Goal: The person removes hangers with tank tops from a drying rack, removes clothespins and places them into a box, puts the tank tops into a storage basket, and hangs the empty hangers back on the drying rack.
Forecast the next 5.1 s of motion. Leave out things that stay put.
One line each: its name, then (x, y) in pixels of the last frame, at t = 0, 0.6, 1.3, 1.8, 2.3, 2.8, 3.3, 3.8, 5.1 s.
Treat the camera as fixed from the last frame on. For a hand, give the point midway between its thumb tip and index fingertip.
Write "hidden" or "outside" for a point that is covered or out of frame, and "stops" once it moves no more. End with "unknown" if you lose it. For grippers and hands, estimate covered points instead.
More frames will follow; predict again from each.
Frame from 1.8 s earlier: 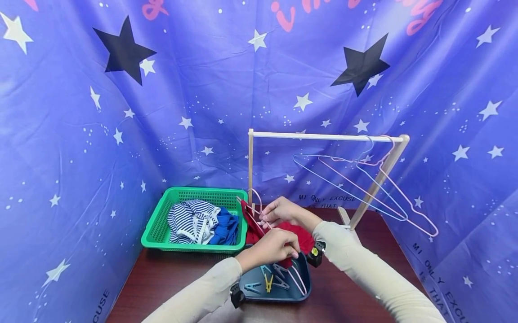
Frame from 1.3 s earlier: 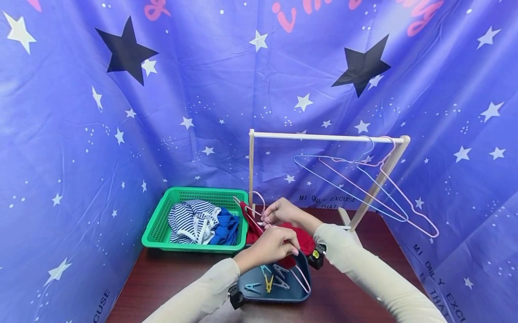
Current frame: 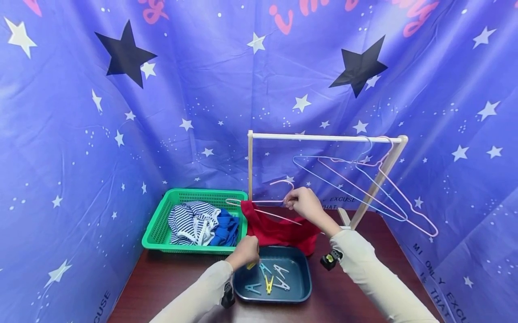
pink wire hanger: (287, 210) (292, 205) stops
yellow clothespin: (251, 266) (249, 274) stops
left hand: (265, 262) (260, 266) (259, 270) (262, 266) (273, 223) (255, 194) (257, 201) (257, 203) (222, 205)
right hand: (295, 205) (300, 199) (305, 201) (304, 200) (302, 199) (302, 197) (299, 195) (299, 197) (304, 201)

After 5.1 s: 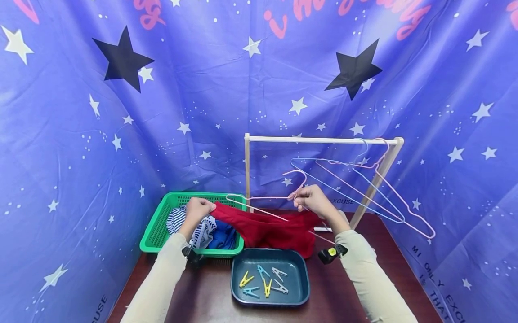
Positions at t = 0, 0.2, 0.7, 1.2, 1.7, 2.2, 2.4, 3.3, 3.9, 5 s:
red tank top: (271, 230) (271, 230) (274, 231) (280, 233) (286, 233) (290, 235) (292, 236) (291, 239) (278, 236) (268, 226)
pink wire hanger: (291, 208) (291, 208) (281, 208) (267, 210) (263, 208) (260, 205) (258, 203) (253, 182) (275, 200) (283, 220)
left hand: (220, 208) (220, 210) (243, 209) (274, 218) (284, 223) (291, 235) (292, 240) (286, 243) (264, 228) (252, 193)
right hand: (301, 203) (299, 204) (285, 202) (270, 203) (267, 201) (263, 199) (262, 195) (266, 178) (284, 196) (293, 215)

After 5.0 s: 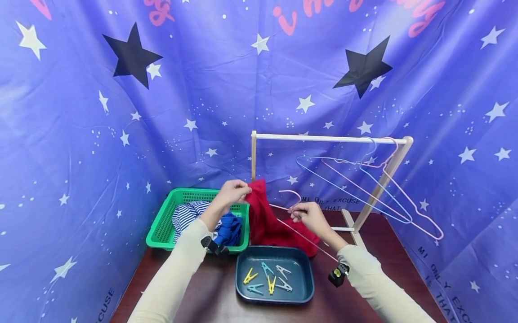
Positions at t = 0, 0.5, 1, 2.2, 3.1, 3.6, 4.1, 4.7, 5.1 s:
red tank top: (274, 224) (264, 202) (253, 179) (213, 165) (193, 169) (187, 167) (200, 190) (216, 206) (218, 215)
left hand: (258, 191) (257, 143) (238, 99) (190, 71) (151, 84) (141, 75) (185, 101) (216, 158) (221, 189)

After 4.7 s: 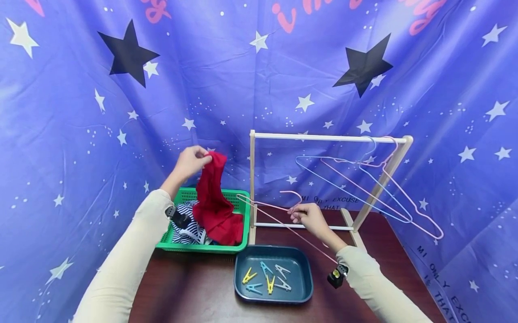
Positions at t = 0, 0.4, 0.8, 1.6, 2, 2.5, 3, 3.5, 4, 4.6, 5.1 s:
red tank top: (215, 206) (217, 216) (221, 220) (220, 220) (221, 220) (216, 219) stops
pink wire hanger: (289, 219) (287, 217) (285, 216) (284, 216) (283, 216) (284, 216) (302, 197) (345, 169) (346, 172) (337, 176) (337, 175)
left hand: (215, 158) (220, 189) (222, 210) (223, 227) (226, 229) (235, 223) (252, 229) stops
right hand: (298, 214) (297, 213) (295, 212) (293, 212) (292, 212) (293, 212) (313, 191) (358, 162) (358, 165) (348, 169) (349, 167)

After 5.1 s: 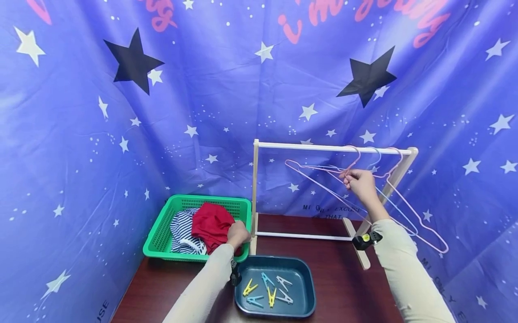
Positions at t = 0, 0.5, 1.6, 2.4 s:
pink wire hanger: (341, 184) (344, 183) (351, 185) hidden
right hand: (353, 177) (358, 177) (366, 178) unknown

